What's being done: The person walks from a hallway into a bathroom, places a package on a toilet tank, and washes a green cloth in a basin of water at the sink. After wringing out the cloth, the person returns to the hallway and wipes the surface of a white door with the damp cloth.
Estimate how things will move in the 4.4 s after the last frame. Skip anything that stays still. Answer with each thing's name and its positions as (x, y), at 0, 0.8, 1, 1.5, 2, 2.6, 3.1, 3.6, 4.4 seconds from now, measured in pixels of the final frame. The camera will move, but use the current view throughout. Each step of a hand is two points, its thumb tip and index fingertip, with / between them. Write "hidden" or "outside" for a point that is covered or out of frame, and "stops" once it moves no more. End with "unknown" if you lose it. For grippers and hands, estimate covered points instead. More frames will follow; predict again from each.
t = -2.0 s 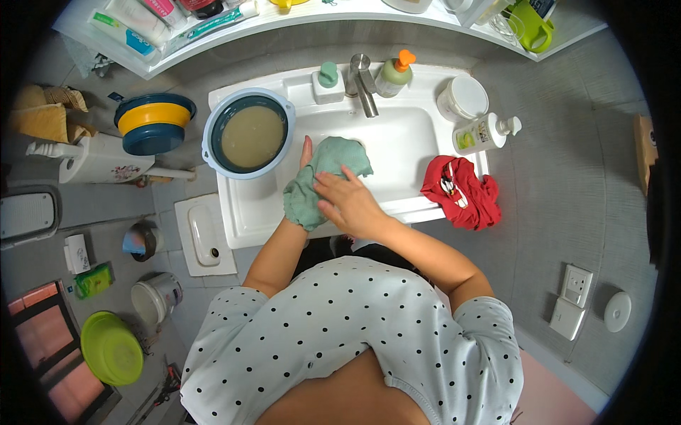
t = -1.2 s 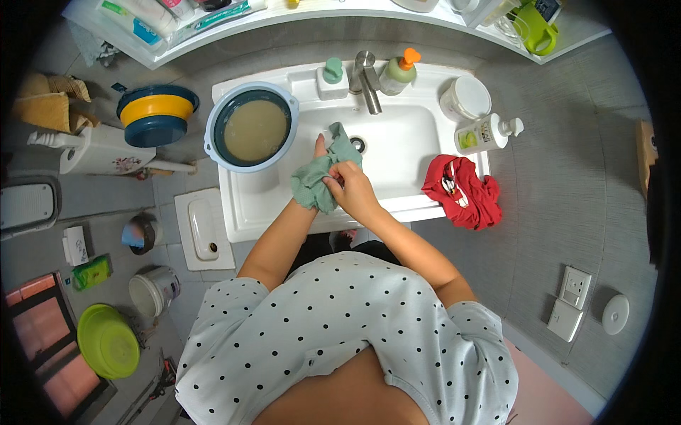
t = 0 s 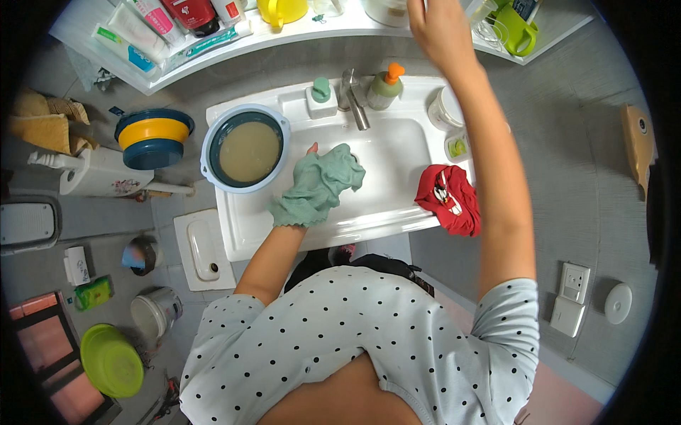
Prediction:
green cloth: (318, 185) (316, 190) (316, 189) (331, 181) (359, 187) (341, 192) (342, 182) (357, 180) (342, 196)
left hand: (329, 147)/(350, 148) (321, 154)/(339, 149) (324, 155)/(342, 150) (311, 153)/(336, 159) (302, 185)/(324, 191) (330, 177)/(343, 172) (332, 172)/(345, 165) (317, 181)/(321, 180) (330, 216)/(327, 212)
right hand: outside (343, 165)/(341, 152) (342, 166)/(339, 151) (387, 137)/(378, 143) (415, 140)/(406, 141) (342, 172)/(348, 171) (340, 171)/(346, 175) (411, 151)/(405, 158) (369, 187)/(369, 186)

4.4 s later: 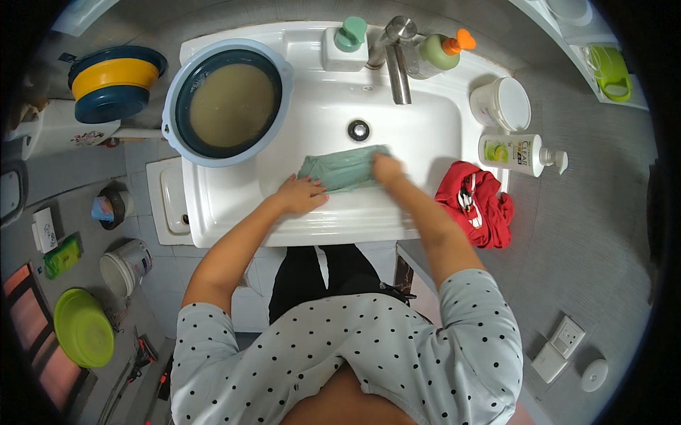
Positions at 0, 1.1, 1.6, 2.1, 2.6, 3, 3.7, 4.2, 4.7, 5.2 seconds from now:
green cloth: (343, 169) (341, 173) (340, 163) (336, 172) (356, 170) (353, 166) (333, 163) (337, 164) (317, 165) (349, 175)
left hand: (327, 197)/(322, 187) (322, 207)/(311, 200) (325, 196)/(316, 188) (321, 200)/(312, 189) (315, 186)/(308, 187) (319, 160)/(314, 156) (322, 201)/(314, 188) (331, 217)/(314, 191) (330, 218)/(314, 192) (323, 187)/(320, 180)
right hand: (375, 163)/(375, 161) (360, 154)/(362, 148) (337, 163)/(333, 157) (360, 154)/(359, 148) (402, 150)/(400, 143) (396, 156)/(395, 149) (377, 156)/(380, 147) (369, 155)/(370, 148) (348, 165)/(350, 162) (375, 178)/(374, 167)

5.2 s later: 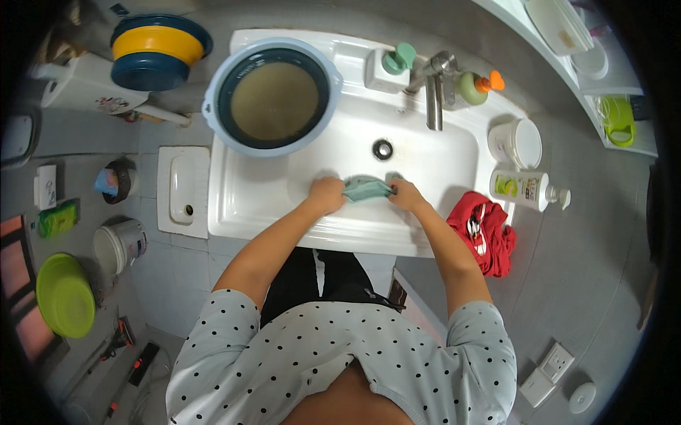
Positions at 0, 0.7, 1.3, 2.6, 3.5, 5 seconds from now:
green cloth: (366, 189) (273, 93) (288, 104) (277, 86) (267, 101) (264, 102)
left hand: (341, 197)/(339, 190) (268, 100)/(270, 92) (272, 103)/(270, 89) (290, 65)/(303, 78) (275, 98)/(274, 93) (265, 108)/(268, 87)
right hand: (390, 196)/(390, 186) (287, 116)/(282, 88) (290, 108)/(297, 89) (238, 104)/(248, 92) (281, 110)/(288, 93) (280, 117)/(280, 104)

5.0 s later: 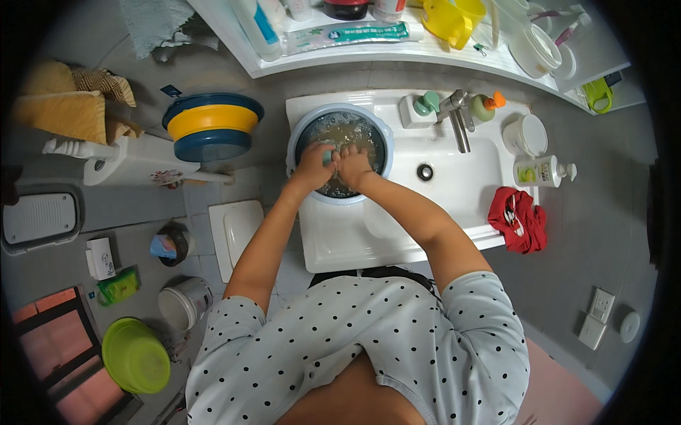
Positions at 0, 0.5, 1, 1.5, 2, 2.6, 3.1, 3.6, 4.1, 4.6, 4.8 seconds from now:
green cloth: (329, 157) (335, 140) (357, 145) (347, 142) (338, 130) (425, 153) (442, 182) (433, 166) (436, 165) (433, 159) (441, 165)
left hand: (335, 163)/(331, 145) (345, 160)/(334, 129) (342, 130)/(346, 124) (338, 110)/(357, 120) (348, 125)/(340, 123) (429, 115)/(450, 126) (443, 153)/(441, 153) (457, 122)/(453, 115) (433, 157)/(432, 152) (426, 154)/(430, 154) (434, 160)/(433, 158)
right hand: (343, 166)/(339, 155) (337, 143)/(326, 124) (339, 157)/(333, 148) (341, 145)/(326, 149) (331, 157)/(340, 154) (427, 155)/(426, 174) (430, 191)/(431, 172) (437, 161)/(435, 163) (440, 156)/(439, 152) (448, 157)/(452, 155) (448, 155)/(445, 161)

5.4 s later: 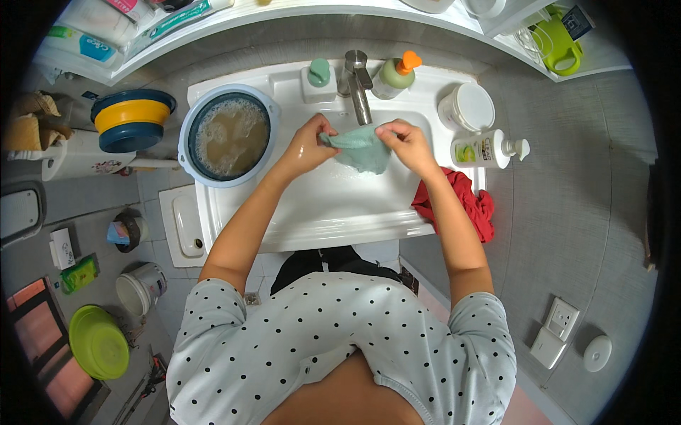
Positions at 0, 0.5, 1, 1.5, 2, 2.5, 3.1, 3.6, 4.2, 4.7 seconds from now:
green cloth: (360, 148) (356, 150) (355, 125) (355, 121) (401, 121) (340, 160) (349, 145) (343, 150) (343, 150) (343, 156)
left hand: (343, 150)/(333, 135) (335, 126)/(343, 130) (293, 89)/(300, 89) (347, 75)/(348, 68) (356, 167)/(351, 148) (345, 151)/(349, 148) (334, 124)/(344, 133) (343, 148)/(345, 138) (337, 135)/(346, 141) (345, 142)/(350, 143)
right hand: (377, 132)/(377, 135) (382, 148)/(376, 136) (430, 117)/(426, 108) (380, 99)/(380, 101) (417, 99)/(410, 95) (341, 171)/(339, 158) (326, 158)/(330, 150) (352, 146)/(356, 138) (346, 153)/(348, 140) (343, 135)/(351, 137)

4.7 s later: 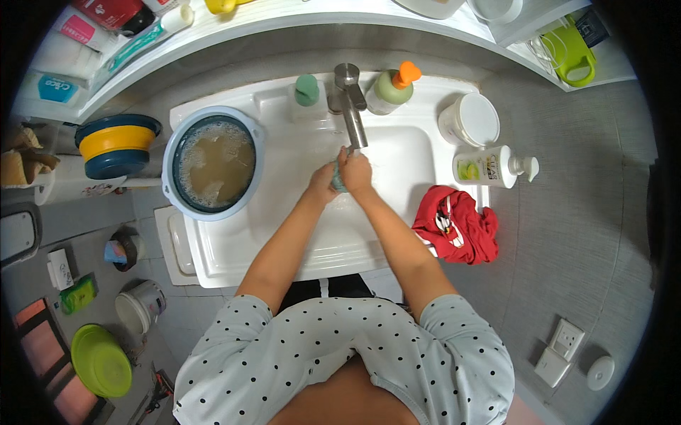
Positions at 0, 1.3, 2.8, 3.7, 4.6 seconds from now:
green cloth: (337, 177) (336, 187) (326, 193) hidden hidden
left hand: (339, 162)/(344, 163) (334, 176)/(334, 156) (304, 158)/(321, 163) (324, 159)/(334, 156) (321, 198)/(329, 185)
right hand: (336, 155)/(345, 156) (341, 197)/(338, 184) (316, 204)/(316, 208) (309, 197)/(313, 198) (344, 216)/(339, 204)

